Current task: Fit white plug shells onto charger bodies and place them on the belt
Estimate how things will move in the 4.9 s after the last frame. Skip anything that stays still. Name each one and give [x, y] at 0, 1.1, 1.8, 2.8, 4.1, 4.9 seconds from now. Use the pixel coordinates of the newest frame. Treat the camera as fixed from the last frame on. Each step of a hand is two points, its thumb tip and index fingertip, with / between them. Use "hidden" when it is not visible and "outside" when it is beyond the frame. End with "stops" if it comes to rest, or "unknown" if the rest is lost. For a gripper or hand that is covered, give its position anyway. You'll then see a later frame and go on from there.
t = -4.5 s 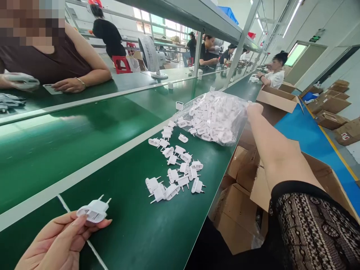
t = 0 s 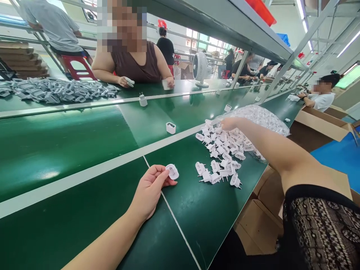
handful of white plug shells: [220, 133] [222, 142] stops
white two-pin plug shell: [172, 172] [175, 184] [191, 163] [158, 205] [152, 204] [154, 203]
white charger body: [171, 128] [171, 128] [138, 138] [160, 201] [152, 205] [131, 211]
left hand: [172, 167]/[170, 171] [172, 175]/[171, 170] [149, 136]/[140, 133] [176, 197]/[174, 189] [174, 195]/[174, 192] [163, 209]/[168, 191]
right hand: [217, 124]/[219, 121] [178, 177]/[173, 163] [188, 164]/[186, 156] [180, 184]/[165, 187] [174, 184]/[174, 192] [170, 198]/[159, 189]

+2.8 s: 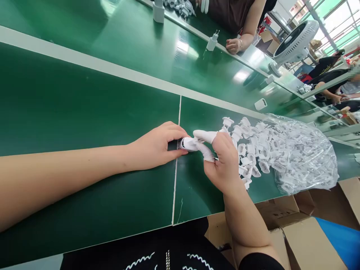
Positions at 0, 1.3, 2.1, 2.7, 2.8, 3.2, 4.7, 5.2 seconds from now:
white two-pin plug shell: [190, 144] [179, 140] [186, 142] [181, 146] [180, 145] [181, 146] outside outside
white charger body: [181, 144] [174, 142] [178, 129] [171, 132] [170, 130] [176, 134] hidden hidden
white charger body: [260, 104] [260, 104] [260, 104] [260, 104] [260, 104] [260, 104] [190, 73] [190, 75]
left hand: [190, 153]/[193, 146] [190, 150]/[189, 148] [180, 153]/[194, 141] [180, 150]/[196, 139] [179, 151]/[196, 138] [185, 156]/[195, 139] [193, 79]/[185, 63] [194, 82]/[194, 74]
right hand: [205, 144]/[193, 135] [199, 140]/[193, 147] [189, 149]/[189, 132] stops

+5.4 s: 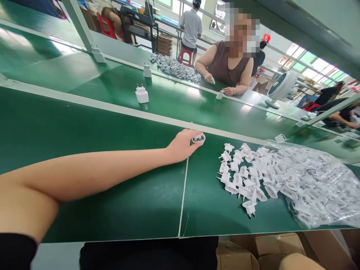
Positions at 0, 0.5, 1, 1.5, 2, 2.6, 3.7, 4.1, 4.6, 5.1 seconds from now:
white charger body: [198, 139] [192, 153] [195, 153] [185, 153] [184, 154] [184, 156] [189, 113] [173, 100] [180, 104] [180, 104]
white two-pin plug shell: hidden [232, 138] [232, 139] [192, 151] [190, 152] [188, 154] [192, 108] [173, 94] [178, 98] [178, 98]
white charger body: [280, 139] [280, 139] [280, 139] [280, 139] [280, 139] [280, 139] [280, 139] [280, 139] [240, 123] [240, 132]
white two-pin plug shell: hidden hidden hidden hidden hidden hidden hidden [220, 161] [220, 155] [229, 148]
left hand: [200, 143]/[202, 137] [195, 163]/[198, 154] [198, 163]/[199, 159] [197, 163]/[197, 160] [196, 162]/[196, 161] [196, 163]/[197, 162] [187, 121]/[184, 117] [174, 105]/[163, 100] [228, 131]/[220, 119] [218, 134]/[215, 128]

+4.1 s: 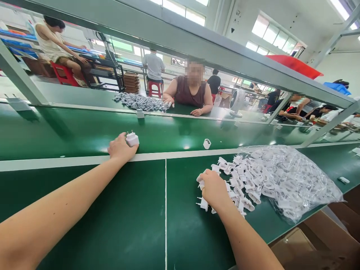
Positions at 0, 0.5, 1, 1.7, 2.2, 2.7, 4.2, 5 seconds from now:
white charger body: [207, 144] [202, 144] [191, 155] [172, 198] [169, 199] [167, 200] [169, 186] [163, 189]
white two-pin plug shell: [201, 182] [203, 175] [210, 171] [161, 191] [156, 193] [154, 196] [162, 177] [159, 182]
left hand: [142, 140]/[130, 137] [203, 149]/[194, 139] [192, 156]/[189, 150] [182, 205]/[184, 202] [181, 204]/[181, 207] [181, 204]/[181, 206] [174, 189]/[182, 190] [177, 187]/[182, 186]
right hand: [208, 187]/[199, 182] [201, 180]/[197, 172] [202, 170]/[200, 166] [183, 192]/[180, 188] [182, 194]/[178, 192] [180, 195]/[178, 194] [184, 191]/[186, 185] [187, 197]/[184, 188]

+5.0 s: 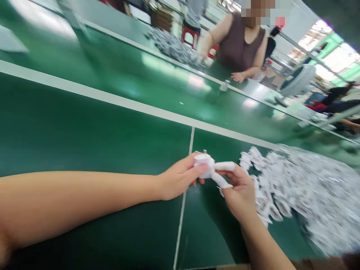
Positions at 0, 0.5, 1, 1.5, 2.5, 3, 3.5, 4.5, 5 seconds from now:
white charger body: [204, 167] [200, 132] [155, 81] [156, 80] [156, 80] hidden hidden hidden hidden
white two-pin plug shell: [205, 158] [205, 128] [156, 74] [153, 69] [153, 69] hidden hidden hidden hidden
left hand: [211, 167]/[213, 165] [210, 136]/[203, 135] [165, 81]/[158, 76] [213, 146]/[212, 147] [221, 183]/[221, 175] [214, 178]/[211, 172] unknown
right hand: [216, 181]/[215, 170] [220, 185]/[212, 170] [217, 185]/[211, 172] [237, 167]/[215, 154] [231, 160]/[192, 169] [223, 161]/[193, 177] [207, 163]/[192, 187] [232, 166]/[205, 170] [225, 169]/[227, 154]

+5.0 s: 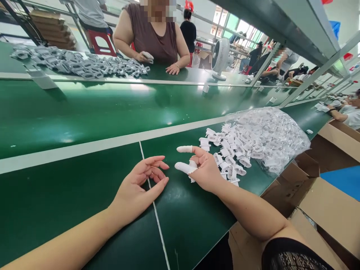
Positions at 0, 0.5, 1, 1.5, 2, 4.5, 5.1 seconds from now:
left hand: [167, 176]/[166, 159] [178, 190]/[182, 181] [173, 192]/[175, 194] [183, 204]/[175, 199] [176, 197]/[180, 201] [149, 207]/[177, 190] [179, 193]/[184, 195]
right hand: [175, 167]/[177, 151] [177, 180]/[170, 156] [170, 177]/[173, 152] [170, 177]/[167, 157] [170, 176]/[165, 159] [173, 178]/[170, 155] [175, 189]/[175, 151]

